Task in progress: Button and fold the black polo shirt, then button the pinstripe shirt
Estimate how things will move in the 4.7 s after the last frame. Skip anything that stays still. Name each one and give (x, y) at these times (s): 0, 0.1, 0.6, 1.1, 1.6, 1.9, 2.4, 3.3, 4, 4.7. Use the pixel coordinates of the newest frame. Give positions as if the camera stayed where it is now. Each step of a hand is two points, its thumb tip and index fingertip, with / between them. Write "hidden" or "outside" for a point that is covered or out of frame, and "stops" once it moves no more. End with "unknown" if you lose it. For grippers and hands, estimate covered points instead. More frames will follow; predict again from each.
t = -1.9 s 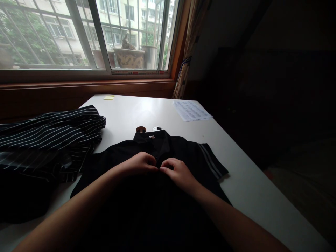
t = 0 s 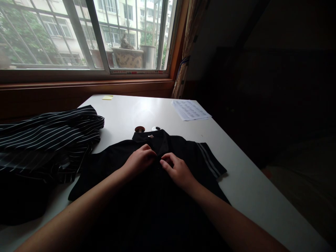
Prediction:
right hand: (163, 162)/(162, 159) (164, 159)/(164, 151) (166, 156)/(162, 159) (164, 158)/(167, 154) (163, 160)/(166, 148) (163, 160)/(164, 147) (162, 160)/(163, 148) (161, 160)/(159, 152) (162, 160)/(160, 151) (164, 160)/(161, 151)

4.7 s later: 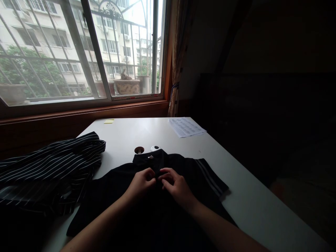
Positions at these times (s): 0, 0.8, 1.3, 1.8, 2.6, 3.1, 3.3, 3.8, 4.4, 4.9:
left hand: (156, 179)/(156, 179) (155, 178)/(156, 176) (156, 178)/(154, 175) (155, 177)/(154, 175) (156, 177)/(153, 174) (156, 176)/(152, 173) (157, 176)/(152, 173) (157, 176)/(153, 173) (157, 177)/(153, 175) (156, 179)/(154, 177)
right hand: (163, 182)/(161, 172) (162, 183)/(159, 180) (162, 184)/(158, 179) (161, 185)/(158, 179) (162, 187)/(155, 181) (162, 188)/(154, 180) (163, 188)/(154, 180) (162, 189)/(154, 181) (164, 179)/(161, 179) (160, 180)/(161, 181)

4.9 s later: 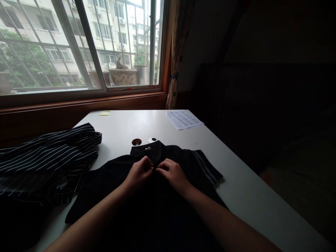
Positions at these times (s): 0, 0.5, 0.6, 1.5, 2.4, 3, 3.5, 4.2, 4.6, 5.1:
left hand: (153, 169)/(152, 168) (153, 170)/(152, 169) (153, 170)/(152, 169) (152, 170)/(151, 168) (146, 164)/(146, 161) (143, 161)/(146, 152) (142, 162)/(145, 151) (146, 160)/(147, 148) (147, 160)/(148, 161) (147, 163)/(150, 155)
right hand: (158, 170)/(158, 171) (158, 170)/(159, 172) (159, 170)/(159, 172) (159, 170)/(160, 172) (157, 178)/(156, 171) (158, 178)/(151, 171) (158, 178)/(152, 175) (158, 178)/(158, 179) stops

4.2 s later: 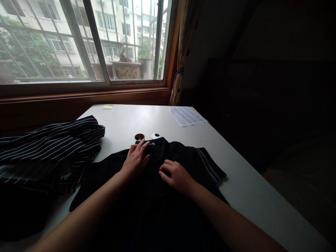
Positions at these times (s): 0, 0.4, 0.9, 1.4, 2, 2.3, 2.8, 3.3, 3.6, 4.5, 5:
left hand: (149, 155)/(150, 143) (151, 155)/(151, 156) (150, 158)/(153, 150) (153, 158)/(154, 157) (159, 164)/(159, 163) (158, 159)/(158, 159) (158, 161)/(158, 160) (159, 163)/(160, 161) stops
right hand: (161, 173)/(161, 174) (161, 173)/(161, 174) (161, 173)/(161, 174) (165, 160)/(166, 163) (165, 158)/(165, 157) (166, 158)/(165, 156) (165, 162)/(164, 161) (165, 162)/(163, 161) (165, 163)/(163, 161) (166, 163)/(166, 156) (168, 161)/(169, 160)

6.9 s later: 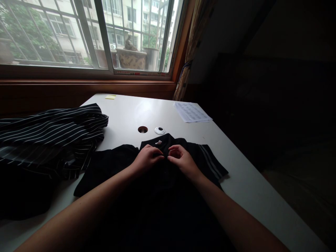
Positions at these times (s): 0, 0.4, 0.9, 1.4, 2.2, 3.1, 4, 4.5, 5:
right hand: (168, 158)/(170, 150) (168, 159)/(168, 153) (167, 159)/(167, 152) (168, 155)/(167, 150) (167, 156)/(167, 155) (167, 156)/(166, 154) stops

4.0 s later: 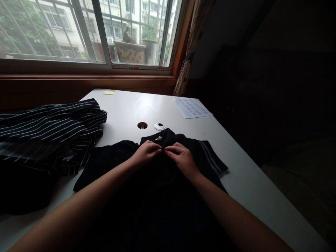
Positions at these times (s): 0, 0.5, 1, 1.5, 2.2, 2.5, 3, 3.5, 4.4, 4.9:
left hand: (161, 151)/(163, 149) (161, 151)/(163, 149) (161, 149)/(162, 151) (159, 148)/(160, 151) (163, 151)/(163, 141) (162, 151)/(165, 144) (162, 151)/(163, 148) stops

